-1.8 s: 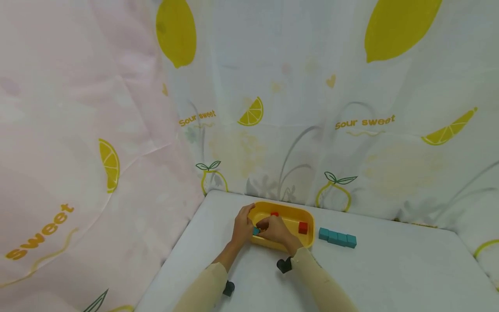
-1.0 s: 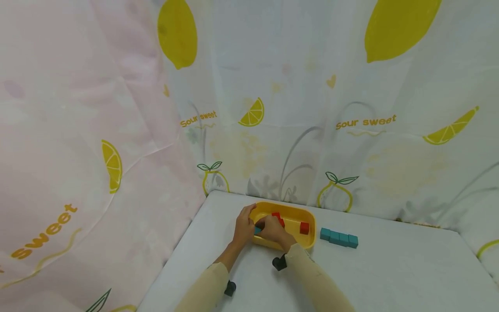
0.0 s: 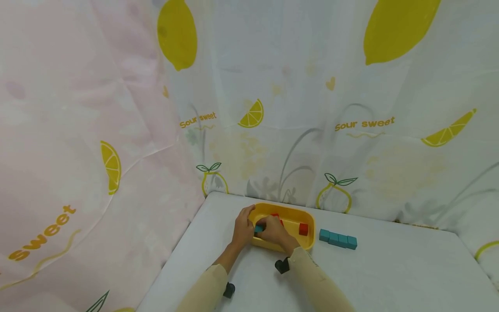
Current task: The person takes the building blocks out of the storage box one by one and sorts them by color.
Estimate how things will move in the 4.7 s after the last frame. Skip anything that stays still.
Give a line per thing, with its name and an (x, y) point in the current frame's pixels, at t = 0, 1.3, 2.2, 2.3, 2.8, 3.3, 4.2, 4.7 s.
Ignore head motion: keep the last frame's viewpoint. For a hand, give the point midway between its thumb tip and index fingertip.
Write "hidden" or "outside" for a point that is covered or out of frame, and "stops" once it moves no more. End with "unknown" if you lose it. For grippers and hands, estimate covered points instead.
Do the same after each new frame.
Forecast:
teal cube block: (258, 230) (292, 218) (320, 218) (323, 219) (341, 225) (355, 233) (362, 238) (360, 240)
right hand: (251, 233) (285, 218) (314, 218) (318, 219) (336, 225) (351, 233) (358, 240) (357, 242)

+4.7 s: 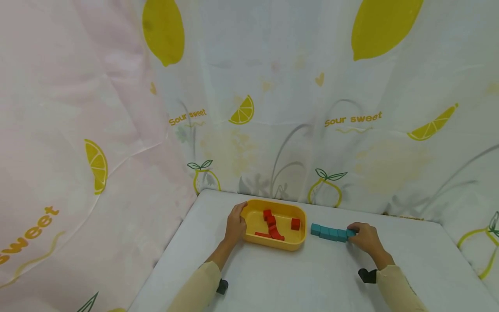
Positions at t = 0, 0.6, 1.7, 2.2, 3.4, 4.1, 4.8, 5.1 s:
red cube block: (296, 224) (296, 224) (296, 224) (294, 222) (291, 221) (310, 221) (315, 233) (315, 238)
right hand: (347, 235) (345, 235) (290, 219) (285, 222) (285, 224) (303, 221) (309, 235) (309, 241)

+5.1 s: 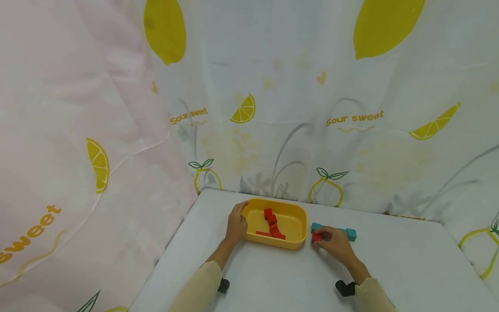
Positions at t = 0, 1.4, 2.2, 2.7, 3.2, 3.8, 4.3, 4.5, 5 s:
red arch block: (276, 233) (276, 233) (276, 233) (276, 233) (276, 232) (277, 231) (283, 221) (288, 218) (308, 214)
right hand: (310, 240) (305, 228) (275, 227) (274, 234) (274, 236) (276, 233) (283, 221) (288, 218) (309, 215)

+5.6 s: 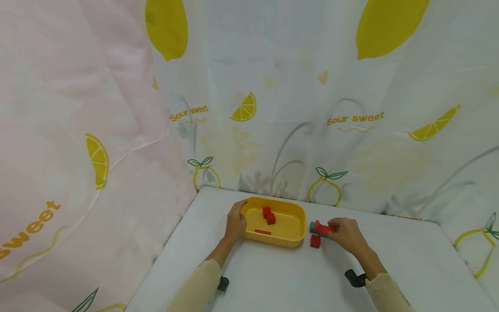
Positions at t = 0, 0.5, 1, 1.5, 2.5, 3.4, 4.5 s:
red arch block: (324, 229) (331, 238) (328, 242) stops
right hand: (324, 230) (333, 240) (331, 243) (328, 245) (305, 219) (269, 217) (266, 221)

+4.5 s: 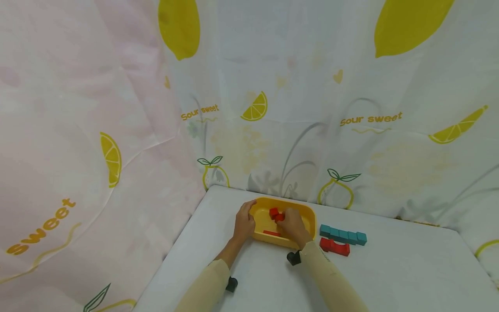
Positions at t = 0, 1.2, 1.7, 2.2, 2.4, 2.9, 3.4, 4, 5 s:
red cube block: (280, 218) (305, 215) (325, 221) (343, 230) (349, 234) (357, 239) (357, 248) (355, 251) (354, 254)
right hand: (275, 222) (300, 215) (322, 221) (340, 231) (345, 234) (354, 240) (354, 249) (351, 252) (344, 239)

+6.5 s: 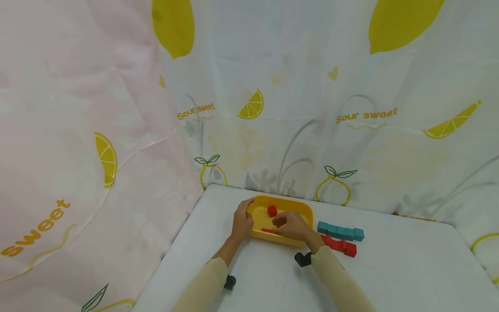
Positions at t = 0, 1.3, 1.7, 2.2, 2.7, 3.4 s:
long red rectangular block: (269, 231) (270, 231) (269, 230) (269, 227) (279, 224) (308, 221)
right hand: (268, 228) (269, 233) (268, 232) (268, 227) (279, 224) (308, 222)

